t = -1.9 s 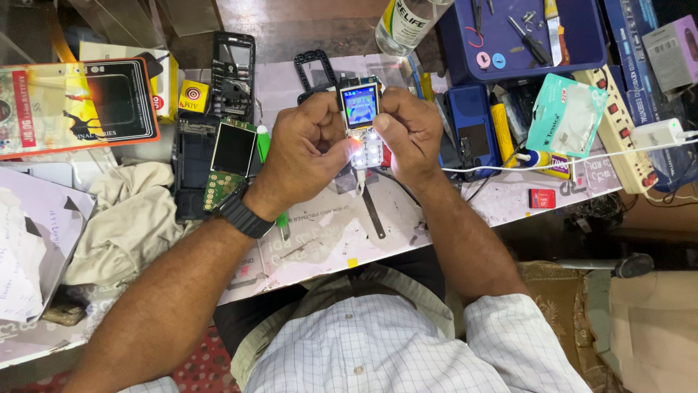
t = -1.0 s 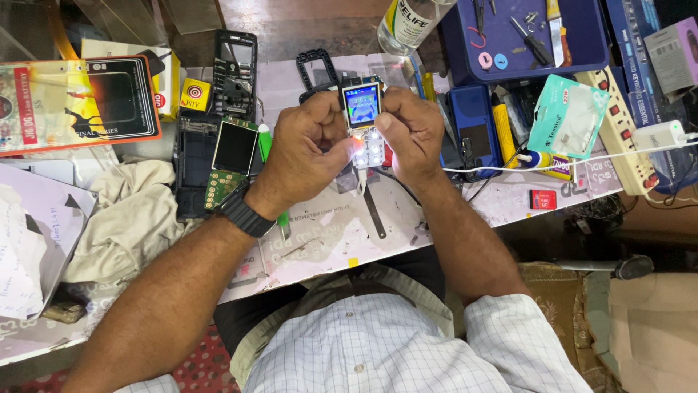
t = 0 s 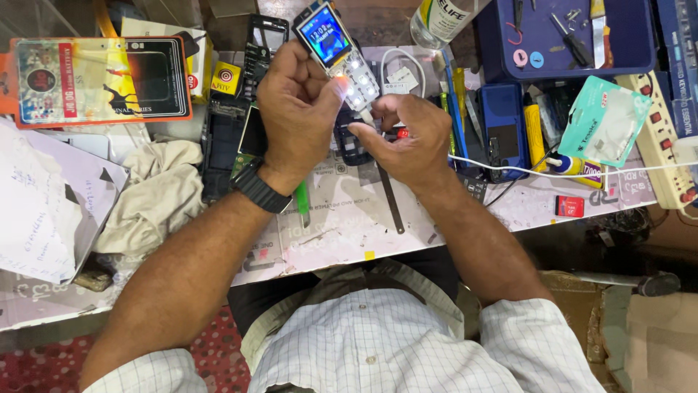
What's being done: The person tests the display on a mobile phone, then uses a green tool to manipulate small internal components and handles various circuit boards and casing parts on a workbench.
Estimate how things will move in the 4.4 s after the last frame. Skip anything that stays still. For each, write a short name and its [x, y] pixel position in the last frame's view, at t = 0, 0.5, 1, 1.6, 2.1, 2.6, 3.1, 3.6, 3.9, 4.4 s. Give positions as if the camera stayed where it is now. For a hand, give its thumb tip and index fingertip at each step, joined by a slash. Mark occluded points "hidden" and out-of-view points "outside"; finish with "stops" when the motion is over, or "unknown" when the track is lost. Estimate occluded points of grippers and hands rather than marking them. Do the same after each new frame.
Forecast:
right hand: [353, 126]/[378, 108] [350, 119]/[372, 106] [352, 119]/[371, 107] [354, 115]/[371, 105] [357, 114]/[371, 105] [361, 113]/[375, 107] [366, 115]/[376, 118] [365, 113]/[376, 114] [363, 113]/[375, 114] [360, 115]/[377, 114]

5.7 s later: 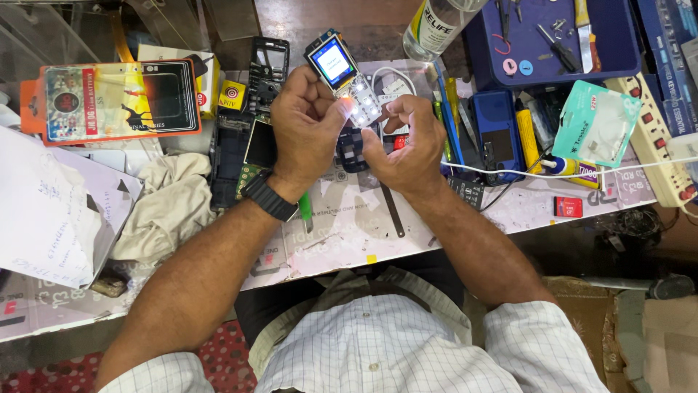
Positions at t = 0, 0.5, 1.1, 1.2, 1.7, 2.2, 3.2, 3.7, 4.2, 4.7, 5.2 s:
left hand: [347, 98]/[338, 81] [346, 98]/[338, 80] [347, 98]/[338, 84] [347, 97]/[338, 84] [348, 100]/[338, 85] [347, 99]/[337, 84] [337, 94]/[325, 74] [339, 93]/[328, 78] stops
right hand: [366, 130]/[396, 103] [373, 129]/[396, 105] [374, 126]/[394, 106] [375, 125]/[394, 106] [377, 124]/[394, 106] [376, 125]/[394, 106] [354, 133]/[371, 122] [357, 130]/[369, 129] stops

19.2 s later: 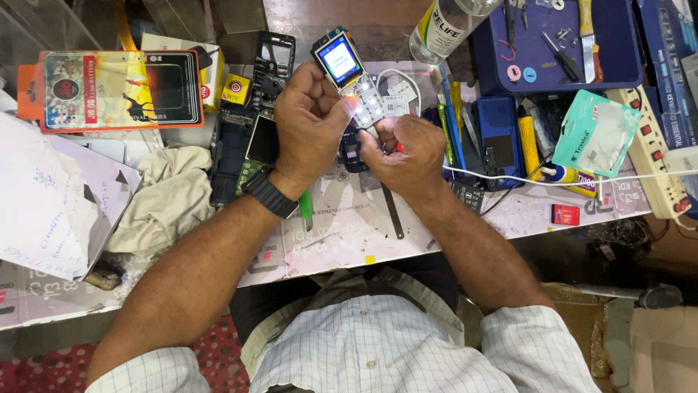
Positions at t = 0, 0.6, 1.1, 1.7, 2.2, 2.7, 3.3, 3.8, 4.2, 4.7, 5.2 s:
bare phone circuit board with lit screen: [348, 79] [348, 78] [348, 78] [335, 71] [334, 70] [338, 72] [339, 73] [340, 73] [337, 72] [338, 74] [343, 75]
left hand: [351, 97]/[344, 78] [351, 97]/[343, 80] [352, 96]/[343, 83] [340, 87]/[328, 72] [340, 87]/[332, 69] [340, 86]/[332, 71] [341, 86]/[333, 72] [346, 89]/[334, 74] [343, 87]/[333, 71] [345, 87]/[333, 73] [348, 90]/[336, 77]
right hand: [364, 134]/[381, 133] [364, 134]/[380, 134] [368, 131]/[381, 135] [368, 131]/[378, 134] [365, 131]/[375, 120] [368, 129]/[379, 124] stops

